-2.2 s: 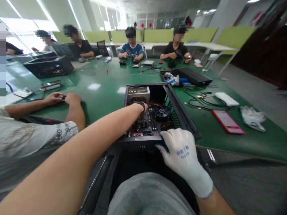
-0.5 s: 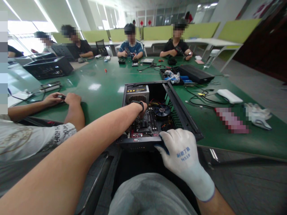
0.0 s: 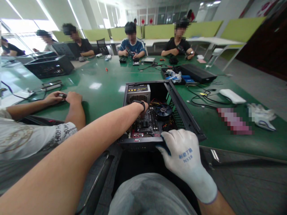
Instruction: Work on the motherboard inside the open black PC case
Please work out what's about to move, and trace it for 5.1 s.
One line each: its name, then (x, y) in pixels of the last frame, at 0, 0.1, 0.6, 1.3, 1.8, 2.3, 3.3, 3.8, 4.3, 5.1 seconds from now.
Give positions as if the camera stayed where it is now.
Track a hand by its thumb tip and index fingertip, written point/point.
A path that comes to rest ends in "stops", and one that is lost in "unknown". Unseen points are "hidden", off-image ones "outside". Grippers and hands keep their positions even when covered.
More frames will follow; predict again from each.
open black PC case: (156, 118) (156, 118) (156, 118) (156, 118) (156, 117) (149, 98) (147, 85) (154, 107) (157, 117) (157, 116)
left hand: (140, 119)/(143, 113) (140, 119)/(142, 113) (140, 119)/(142, 114) (142, 120)/(142, 115) (154, 110)/(147, 110) (145, 72)/(143, 78) (131, 85)/(129, 83) (148, 104)/(148, 100) (142, 119)/(145, 112) (143, 119)/(145, 112)
right hand: (160, 144)/(163, 136) (160, 144)/(162, 136) (160, 145)/(163, 136) (160, 145)/(163, 136) (157, 146)/(164, 137) (150, 109)/(157, 105) (146, 92)/(150, 87) (157, 127)/(160, 121) (160, 143)/(162, 136) (160, 144)/(162, 137)

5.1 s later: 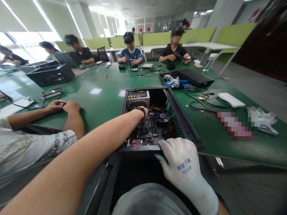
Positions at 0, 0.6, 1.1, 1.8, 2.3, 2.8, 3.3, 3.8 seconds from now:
left hand: (142, 126)/(143, 118) (144, 125)/(143, 118) (143, 126)/(142, 117) (143, 125)/(141, 118) (145, 126)/(144, 119) (146, 126)/(144, 119) (146, 126)/(144, 120) (152, 104)/(148, 106)

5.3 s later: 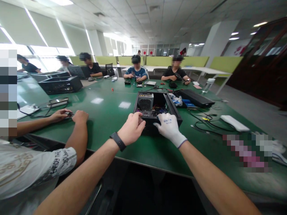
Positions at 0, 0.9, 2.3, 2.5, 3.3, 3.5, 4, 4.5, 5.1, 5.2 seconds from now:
open black PC case: (156, 113) (168, 147) stops
left hand: (144, 121)/(143, 116) (150, 146)/(150, 137) (149, 144)/(150, 134) (149, 145)/(150, 135) (150, 145)/(150, 134) (152, 145)/(151, 134) (151, 145)/(151, 134) (150, 145)/(150, 136) (148, 144)/(150, 136) (147, 144)/(150, 136)
right hand: (155, 123)/(159, 119) (174, 183)/(177, 176) stops

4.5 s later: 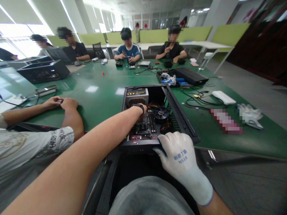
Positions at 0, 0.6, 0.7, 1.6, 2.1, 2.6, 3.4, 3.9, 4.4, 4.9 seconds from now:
open black PC case: (154, 119) (154, 120) (154, 120) (154, 120) (154, 120) (154, 120) (154, 120) (154, 121) (151, 114) (144, 87)
left hand: (141, 123)/(142, 115) (139, 122)/(142, 115) (139, 122)/(142, 115) (142, 123)/(142, 115) (143, 123)/(143, 115) (142, 124)/(142, 115) (140, 122)/(141, 116) (146, 121)/(144, 117) (152, 95)/(148, 102) (135, 90)/(131, 98)
right hand: (158, 147)/(161, 140) (158, 146)/(160, 140) (158, 146)/(160, 140) (158, 147)/(160, 141) (158, 147)/(160, 140) (158, 147)/(160, 140) (158, 147)/(160, 140) (158, 147)/(160, 140) (153, 136)/(160, 133) (143, 94)/(147, 89)

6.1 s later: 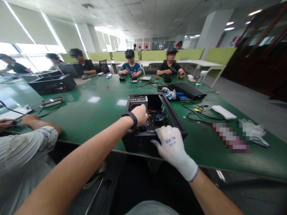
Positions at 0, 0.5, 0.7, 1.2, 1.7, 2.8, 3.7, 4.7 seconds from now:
open black PC case: (152, 124) (156, 136) stops
left hand: (147, 117)/(145, 111) (144, 135)/(146, 129) (143, 138)/(144, 130) (141, 138)/(143, 129) (140, 137)/(143, 128) stops
right hand: (154, 139)/(158, 134) (160, 166)/(163, 160) stops

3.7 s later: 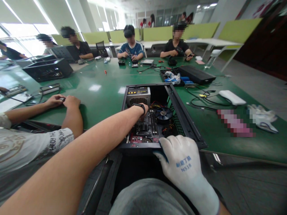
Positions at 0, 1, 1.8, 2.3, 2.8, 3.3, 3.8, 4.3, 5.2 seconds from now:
open black PC case: (156, 121) (156, 121) (156, 121) (156, 121) (156, 121) (157, 121) (156, 121) (155, 121) (143, 81)
right hand: (159, 150)/(161, 144) (159, 151)/(161, 144) (159, 150)/(161, 143) (159, 151)/(161, 143) (158, 150)/(161, 143) (159, 150)/(161, 144) (158, 150)/(161, 143) (157, 149)/(162, 145) (144, 86)/(147, 81)

